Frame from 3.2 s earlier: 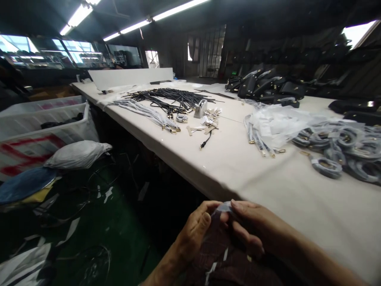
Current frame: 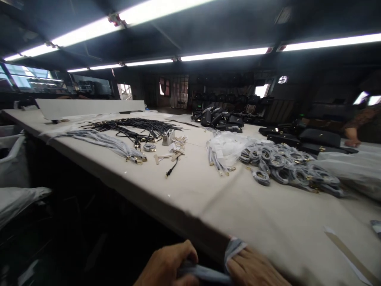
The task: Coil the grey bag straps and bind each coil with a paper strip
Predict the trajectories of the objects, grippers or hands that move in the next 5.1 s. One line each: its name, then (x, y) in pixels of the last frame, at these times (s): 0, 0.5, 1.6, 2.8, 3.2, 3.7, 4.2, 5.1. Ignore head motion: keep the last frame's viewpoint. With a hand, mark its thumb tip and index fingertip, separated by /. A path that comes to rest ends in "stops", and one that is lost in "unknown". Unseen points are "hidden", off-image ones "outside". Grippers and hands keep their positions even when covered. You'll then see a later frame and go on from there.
grey bag strap in plastic sleeve: (223, 264) (221, 215) (205, 201) (216, 210) (215, 199) (229, 239) (233, 266) (276, 235)
right hand: (231, 267)/(231, 277) (225, 215)/(208, 217) (212, 191)/(196, 195) (226, 194)/(208, 198) (212, 219)/(203, 210) (226, 264)/(232, 264) (239, 267)/(260, 285) (282, 216)/(279, 234)

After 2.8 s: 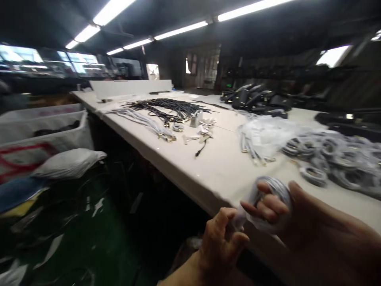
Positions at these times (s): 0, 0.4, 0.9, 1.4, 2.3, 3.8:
grey bag strap in plastic sleeve: (267, 205) (262, 192) (269, 235) (275, 263) (347, 254) (375, 259)
left hand: (249, 232)/(245, 222) (264, 211)/(273, 230) (258, 246)/(255, 240) (279, 253)/(273, 271) (325, 246)/(306, 244) (357, 262)/(339, 253)
right hand: (293, 193)/(262, 190) (257, 212)/(246, 200) (265, 257)/(270, 259) (283, 266)/outside (361, 234)/(354, 254) outside

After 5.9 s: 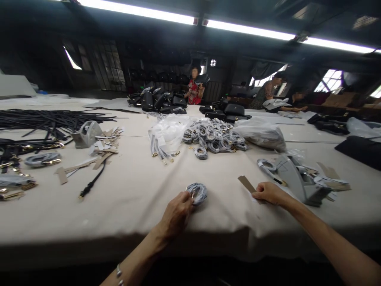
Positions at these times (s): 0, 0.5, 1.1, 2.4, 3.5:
grey bag strap in plastic sleeve: (196, 193) (183, 193) (184, 198) (199, 201) (196, 199)
brown and white paper strip: (249, 186) (241, 177) (194, 198) (199, 227) (194, 210)
left hand: (192, 204)/(196, 207) (176, 198)/(176, 204) (180, 210)/(183, 212) (199, 215)/(197, 212) (194, 220)/(197, 212)
right hand: (253, 194)/(260, 197) (242, 185)/(241, 182) (193, 196)/(193, 201) (205, 229)/(198, 223) (204, 209)/(199, 215)

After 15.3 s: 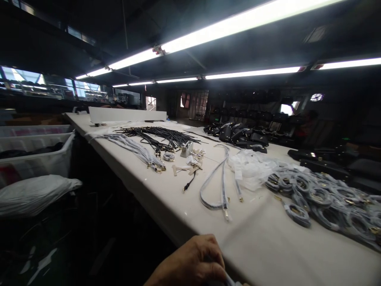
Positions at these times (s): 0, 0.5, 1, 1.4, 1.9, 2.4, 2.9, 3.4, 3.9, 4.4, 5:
grey bag strap in plastic sleeve: (231, 280) (254, 222) (252, 277) (276, 275) (289, 242) (292, 284) outside outside outside outside (286, 260)
left hand: (226, 282)/(224, 280) (247, 270)/(249, 276) (224, 265)/(222, 262) (248, 263)/(251, 268) (284, 266)/outside outside outside outside outside outside (295, 283)/(296, 282)

